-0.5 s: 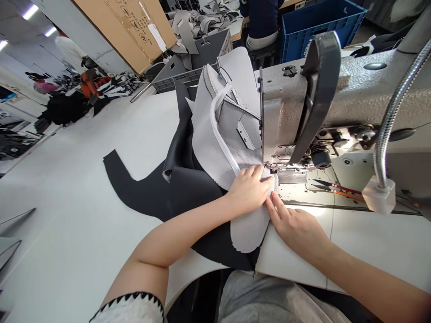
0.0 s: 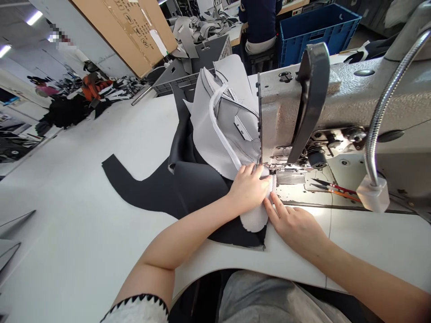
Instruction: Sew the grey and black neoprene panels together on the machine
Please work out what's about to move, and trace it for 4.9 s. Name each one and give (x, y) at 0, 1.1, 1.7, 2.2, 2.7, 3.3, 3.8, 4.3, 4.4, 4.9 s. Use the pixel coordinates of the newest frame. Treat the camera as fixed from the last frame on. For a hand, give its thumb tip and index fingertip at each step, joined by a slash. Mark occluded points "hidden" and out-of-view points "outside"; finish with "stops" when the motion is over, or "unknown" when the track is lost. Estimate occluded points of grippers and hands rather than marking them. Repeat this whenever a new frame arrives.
grey and black neoprene panels: (209, 161) (208, 157) (209, 158) (210, 152) (208, 148) (187, 153) (181, 199) (191, 205) (192, 202) (197, 200)
left hand: (266, 185)/(269, 178) (249, 199)/(259, 194) (260, 206)/(269, 188) (262, 190)/(268, 183) (267, 180)/(267, 180) (163, 203)/(174, 204) (194, 280)/(196, 282) (288, 206)/(292, 209) (269, 189)/(275, 187) (262, 184)/(259, 189)
right hand: (283, 214)/(266, 201) (267, 231)/(259, 225) (270, 233)/(260, 220) (277, 217)/(266, 204) (279, 204)/(268, 190) unknown

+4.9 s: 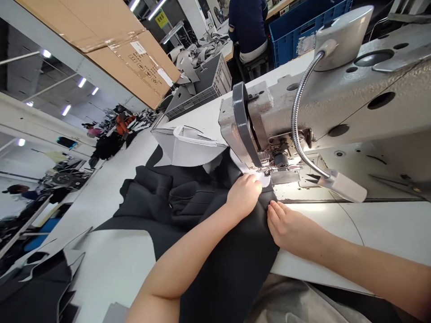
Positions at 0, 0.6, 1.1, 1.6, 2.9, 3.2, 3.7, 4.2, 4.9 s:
grey and black neoprene panels: (199, 206) (199, 200) (198, 201) (192, 205) (182, 192) (184, 191) (189, 197) (195, 194) (196, 195)
left hand: (256, 186)/(256, 192) (259, 179)/(258, 182) (262, 180)/(259, 186) (271, 210)/(262, 204) (258, 190)/(247, 191) (262, 197)/(252, 201) (262, 205)/(254, 209) (256, 175)/(257, 178) (263, 181)/(262, 183)
right hand: (274, 227)/(266, 214) (273, 217)/(261, 204) (263, 210)/(254, 198) (276, 189)/(268, 181) (271, 179)/(267, 179) (267, 180)/(266, 182) (266, 189)/(268, 194) (277, 208)/(262, 194) (274, 199)/(264, 187)

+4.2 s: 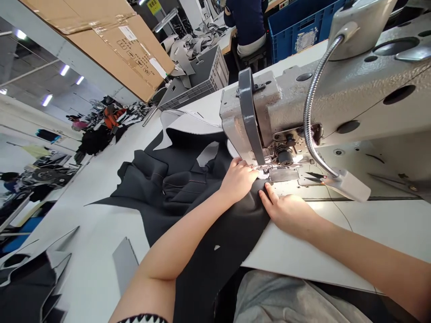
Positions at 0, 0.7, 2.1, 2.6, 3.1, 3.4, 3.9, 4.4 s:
grey and black neoprene panels: (192, 193) (193, 193) (184, 255) (195, 222) (115, 231) (152, 258) (171, 244) (177, 239)
left hand: (255, 173)/(256, 177) (262, 179)/(261, 181) (173, 170)/(168, 148) (162, 130)/(167, 138) (173, 271)/(170, 278) (253, 222)/(243, 223) (248, 196)/(254, 183) (255, 199)/(268, 178)
right hand: (276, 206)/(261, 193) (274, 198)/(263, 185) (250, 211)/(231, 188) (224, 242)/(208, 222) unknown

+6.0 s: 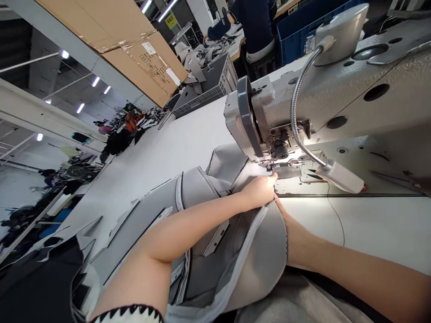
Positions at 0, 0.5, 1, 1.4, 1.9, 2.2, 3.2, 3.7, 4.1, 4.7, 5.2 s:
grey and black neoprene panels: (192, 233) (172, 234) (175, 235) (180, 225) (185, 224) (189, 221) (193, 209) (192, 210) (190, 207) stops
red-handled scissors: (338, 183) (338, 183) (338, 183) (338, 183) hidden hidden hidden (336, 190) (338, 191) (341, 193) (344, 195)
left hand: (270, 186)/(276, 176) (279, 274)/(275, 207) (237, 220)/(254, 203) (245, 206)/(250, 190) (254, 213)/(268, 200) (254, 205)/(269, 192) (262, 186)/(269, 181) (262, 185)/(267, 182) (262, 187)/(266, 187) (262, 187)/(266, 187) (263, 184)/(268, 183)

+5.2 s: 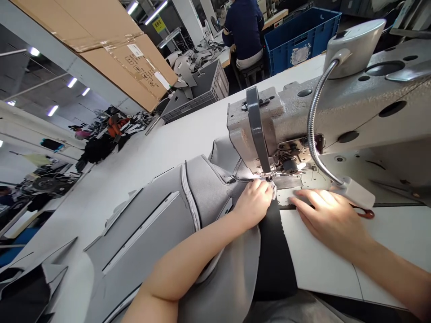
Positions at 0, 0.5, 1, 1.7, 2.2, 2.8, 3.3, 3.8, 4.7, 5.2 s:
grey and black neoprene panels: (189, 224) (189, 228) (190, 239) (190, 242) (191, 235) (190, 230) (194, 223) (195, 223) (195, 221) (199, 220)
left hand: (265, 195)/(269, 193) (269, 217)/(277, 199) (264, 208)/(262, 212) (255, 200)/(257, 202) (265, 205)/(269, 184) (263, 206)/(270, 188) (265, 203)/(271, 183) (266, 203)/(271, 183) (262, 207)/(269, 183) (262, 213)/(271, 188)
right hand: (306, 206)/(296, 200) (282, 265)/(264, 230) (273, 226)/(263, 213) (271, 226)/(263, 214) (274, 225)/(266, 216) (273, 225)/(266, 218) (273, 227)/(264, 215) (278, 231)/(262, 213) (278, 248)/(258, 236) (266, 258)/(254, 247)

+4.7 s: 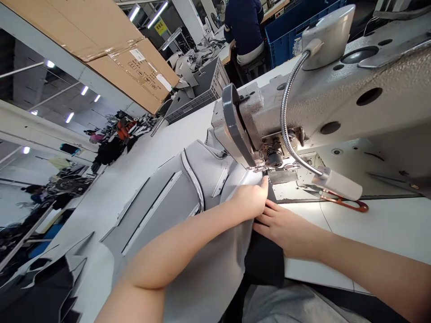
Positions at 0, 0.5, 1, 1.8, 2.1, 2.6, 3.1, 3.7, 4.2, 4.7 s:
grey and black neoprene panels: (192, 215) (195, 215) (189, 224) (192, 224) (191, 224) (190, 226) (193, 218) (195, 220) (196, 217) (196, 214)
left hand: (257, 201)/(265, 178) (256, 208)/(266, 183) (256, 214)/(262, 187) (261, 217)/(263, 186) (264, 210)/(264, 183) (263, 227)/(264, 194) (265, 211)/(264, 182) (269, 216)/(265, 181) (273, 205)/(269, 189) (250, 242)/(267, 220)
right hand: (272, 241)/(253, 229) (260, 250)/(249, 240) (252, 285)/(245, 266) (235, 287)/(221, 283) (237, 305)/(230, 294) (243, 291)/(229, 290) (253, 299)/(246, 289) (264, 286)/(250, 267) (273, 267)/(252, 249) (278, 273)/(257, 253)

